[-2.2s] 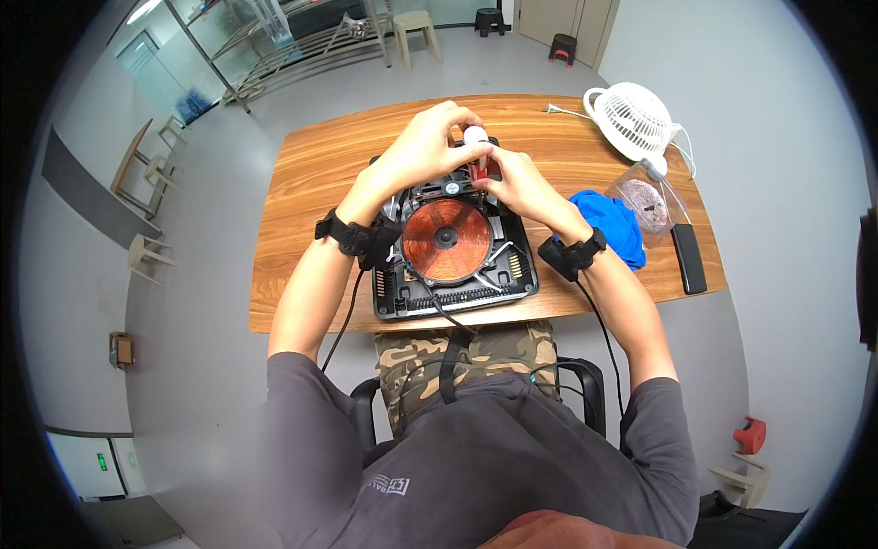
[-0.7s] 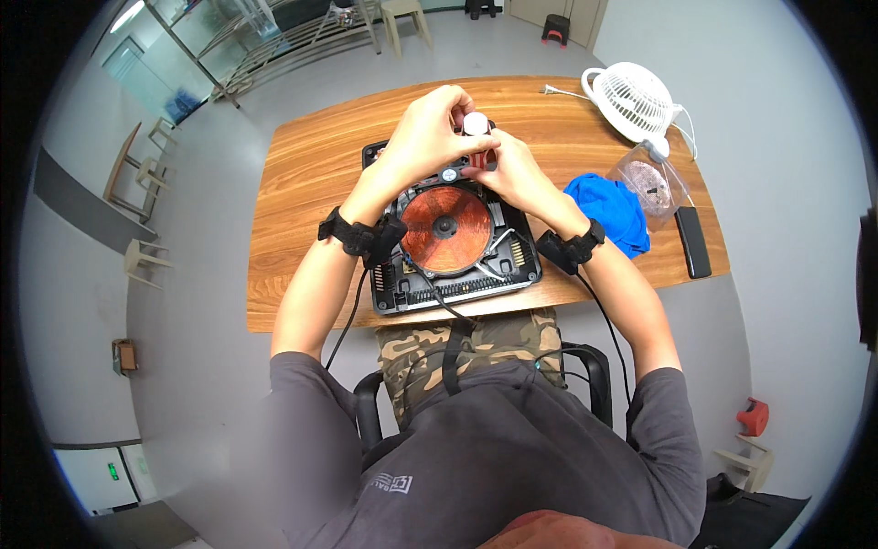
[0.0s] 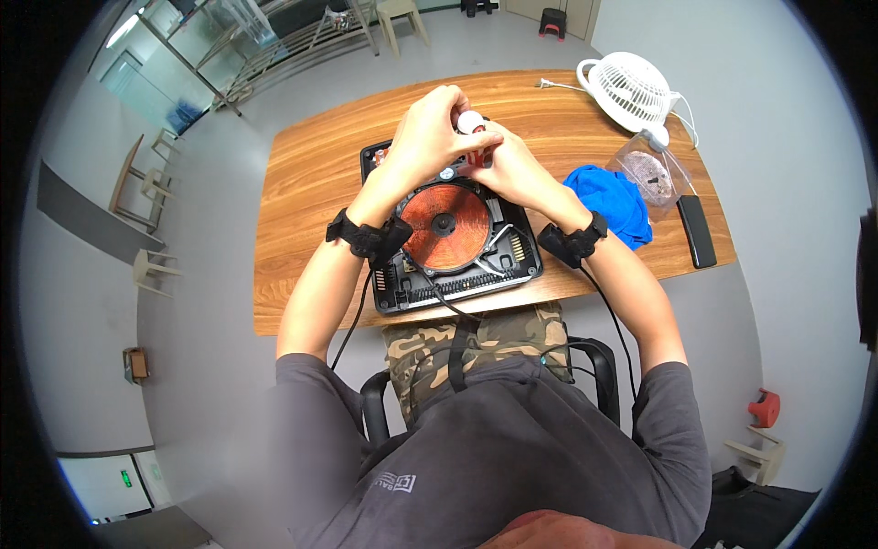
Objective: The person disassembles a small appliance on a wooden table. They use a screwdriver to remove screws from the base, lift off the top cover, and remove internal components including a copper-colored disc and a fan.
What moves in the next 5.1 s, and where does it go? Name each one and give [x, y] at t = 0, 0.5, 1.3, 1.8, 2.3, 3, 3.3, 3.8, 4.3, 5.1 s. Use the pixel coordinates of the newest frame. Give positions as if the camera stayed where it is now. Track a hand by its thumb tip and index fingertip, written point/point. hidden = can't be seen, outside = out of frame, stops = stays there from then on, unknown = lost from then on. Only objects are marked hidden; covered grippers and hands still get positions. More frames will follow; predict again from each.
red and white screwdriver: [476, 145] [483, 137] [502, 137] [457, 157] [414, 177] [410, 216] [407, 226] stops
left hand: [492, 135]/[467, 111] [458, 172]/[462, 164] [482, 187]/[476, 182] [354, 199]/[353, 201] [343, 239]/[340, 242] [359, 196]/[356, 194] [394, 187]/[401, 174] [392, 190]/[410, 177] [392, 193]/[410, 181] [402, 228]/[408, 205]
right hand: [465, 167]/[467, 139] [472, 156]/[485, 133] [486, 152]/[501, 136] [443, 173]/[456, 150] [401, 200]/[417, 176] [404, 243]/[416, 214] [402, 254]/[417, 223] [406, 255]/[420, 226] [405, 258]/[419, 227] [402, 255]/[406, 214]

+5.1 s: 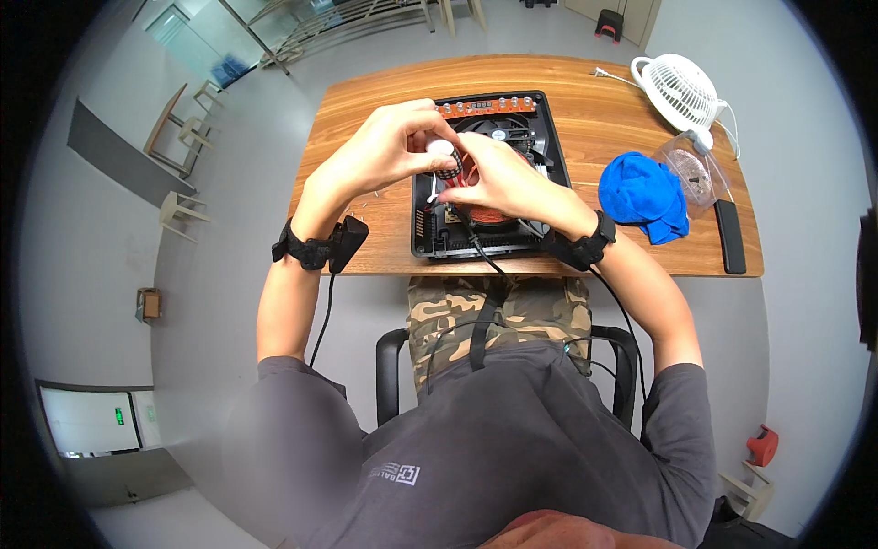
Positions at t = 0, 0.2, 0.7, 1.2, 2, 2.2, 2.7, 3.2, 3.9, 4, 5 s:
left hand: [450, 165]/[459, 144] [450, 172]/[446, 149] [448, 179]/[468, 145] [461, 174]/[431, 150] [454, 166]/[439, 153] [450, 163]/[440, 147] [454, 169]/[439, 148] [442, 173]/[454, 146] [454, 170]/[443, 149] [455, 170]/[438, 150] [455, 151]/[449, 138]
right hand: [443, 195]/[453, 157] [445, 198]/[447, 162] [450, 204]/[459, 184] [449, 205]/[455, 174] [441, 206]/[455, 176] [449, 203]/[454, 176] [442, 195]/[456, 163] [452, 203]/[455, 180] stops

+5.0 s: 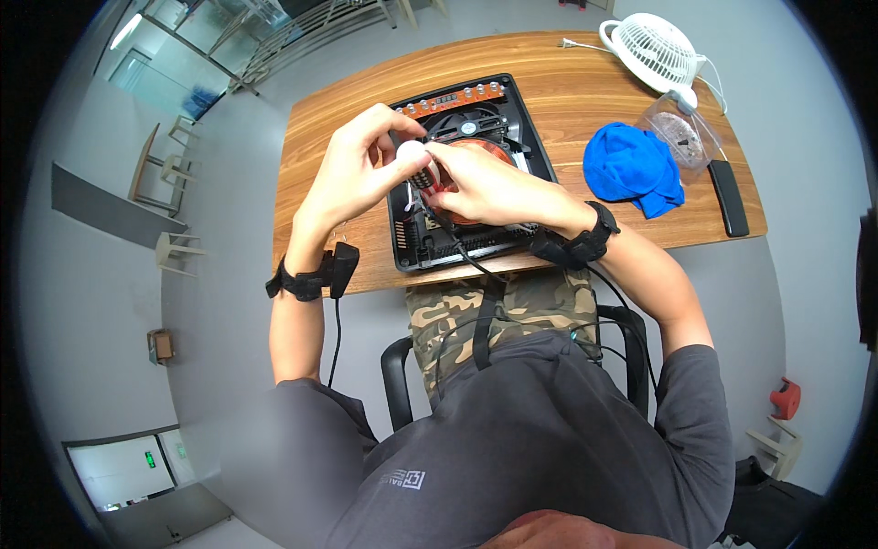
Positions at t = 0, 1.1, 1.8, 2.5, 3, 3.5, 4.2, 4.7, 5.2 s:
red and white screwdriver: [427, 180] [431, 161] [481, 124] [505, 123] [504, 120] [498, 123] [522, 110] [522, 144] [520, 137]
left hand: [423, 155]/[416, 141] [411, 138]/[415, 124] [452, 228]/[440, 219] [458, 226]/[451, 215] [353, 212]/[342, 213] [351, 215]/[345, 216] [374, 175]/[372, 174] [437, 181]/[423, 175] [438, 176]/[425, 174]
right hand: [430, 198]/[431, 178] [426, 189]/[436, 160] [471, 146]/[492, 130] [495, 147]/[518, 136] [493, 142]/[515, 131] [490, 149]/[512, 137] [510, 128]/[521, 123] [518, 162]/[528, 157] [512, 156]/[524, 156]

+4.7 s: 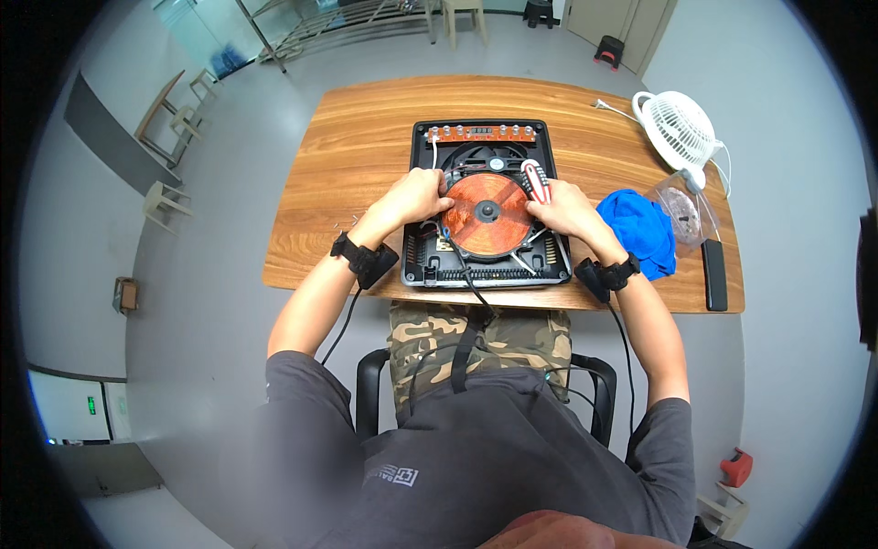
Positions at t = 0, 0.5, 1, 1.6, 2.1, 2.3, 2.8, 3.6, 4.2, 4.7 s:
red and white screwdriver: [539, 188] [538, 181] [554, 184] [554, 160] [560, 159] [553, 141] [462, 156] [441, 172] stops
copper coil disc: [487, 213] [487, 212] [494, 203] [493, 177] [497, 183] stops
left hand: [451, 203]/[438, 194] [452, 199]/[440, 194] [461, 182]/[456, 191] [463, 158]/[454, 165] [461, 159]/[452, 162] [456, 156]/[450, 158] [434, 177]/[441, 168] [437, 168]/[450, 135] stops
right hand: [532, 204]/[540, 201] [528, 197]/[537, 200] [534, 185]/[537, 196] [538, 156]/[538, 166] [540, 152]/[544, 167] [535, 127]/[537, 147] [438, 172]/[450, 146] [423, 191]/[430, 167] stops

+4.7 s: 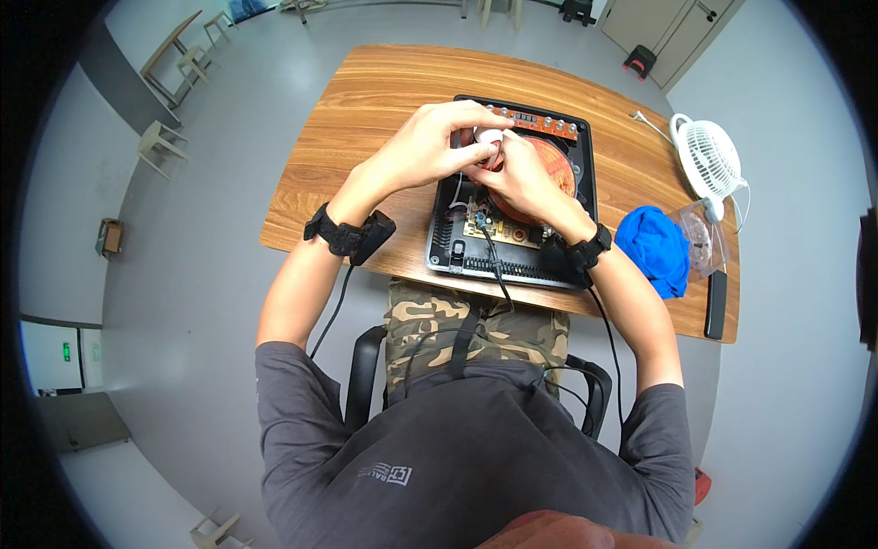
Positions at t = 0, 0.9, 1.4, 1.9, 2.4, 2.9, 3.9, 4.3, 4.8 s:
left hand: [491, 148]/[511, 123] [494, 156]/[494, 129] [498, 154]/[472, 127] [481, 156]/[494, 130] [501, 155]/[467, 128] [497, 143]/[461, 124] [488, 146]/[471, 126] [485, 150]/[456, 131] [483, 154]/[486, 126]
right hand: [465, 168]/[476, 149] [462, 177]/[471, 149] [468, 166]/[484, 141] [473, 175]/[476, 158] [475, 161]/[489, 131] [477, 156]/[480, 138] [470, 160]/[475, 126] [467, 166]/[480, 139] [475, 168]/[485, 121]

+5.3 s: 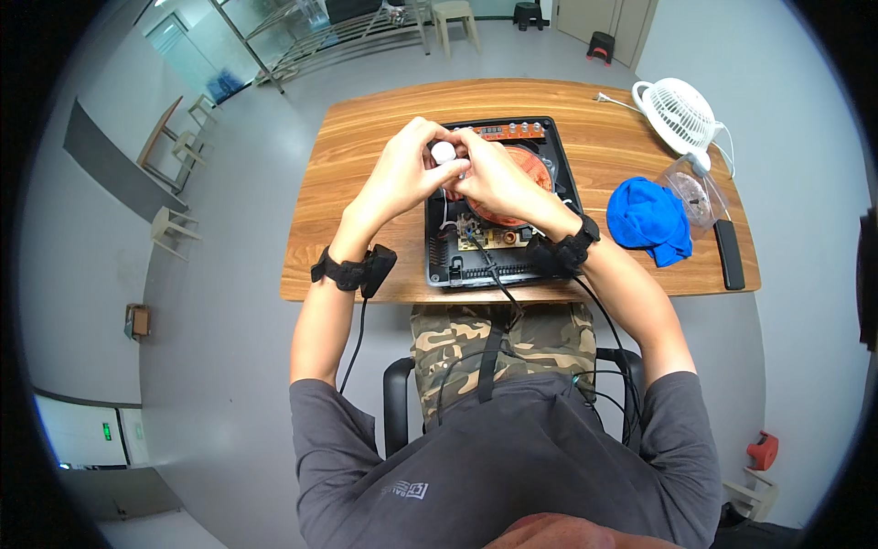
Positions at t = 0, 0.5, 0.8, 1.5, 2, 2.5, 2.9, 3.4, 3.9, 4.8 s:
red and white screwdriver: [449, 169] [447, 169] [453, 173] [452, 169] [456, 169] [457, 158] [452, 159] [467, 159] [460, 175] [447, 205]
left hand: [460, 166]/[448, 143] [454, 164]/[435, 145] [464, 168]/[448, 150] [451, 169]/[445, 144] [442, 155]/[437, 144] [434, 194]/[438, 182] [444, 219]/[439, 210] [377, 219]/[379, 215] [383, 229]/[382, 225] [396, 195]/[392, 190]
right hand: [446, 181]/[448, 150] [441, 187]/[450, 163] [449, 188]/[449, 165] [442, 190]/[447, 161] [439, 186]/[444, 159] [439, 172]/[449, 143] [433, 174]/[446, 144] [445, 172]/[460, 147] [441, 192]/[449, 162] [434, 223]/[438, 197]

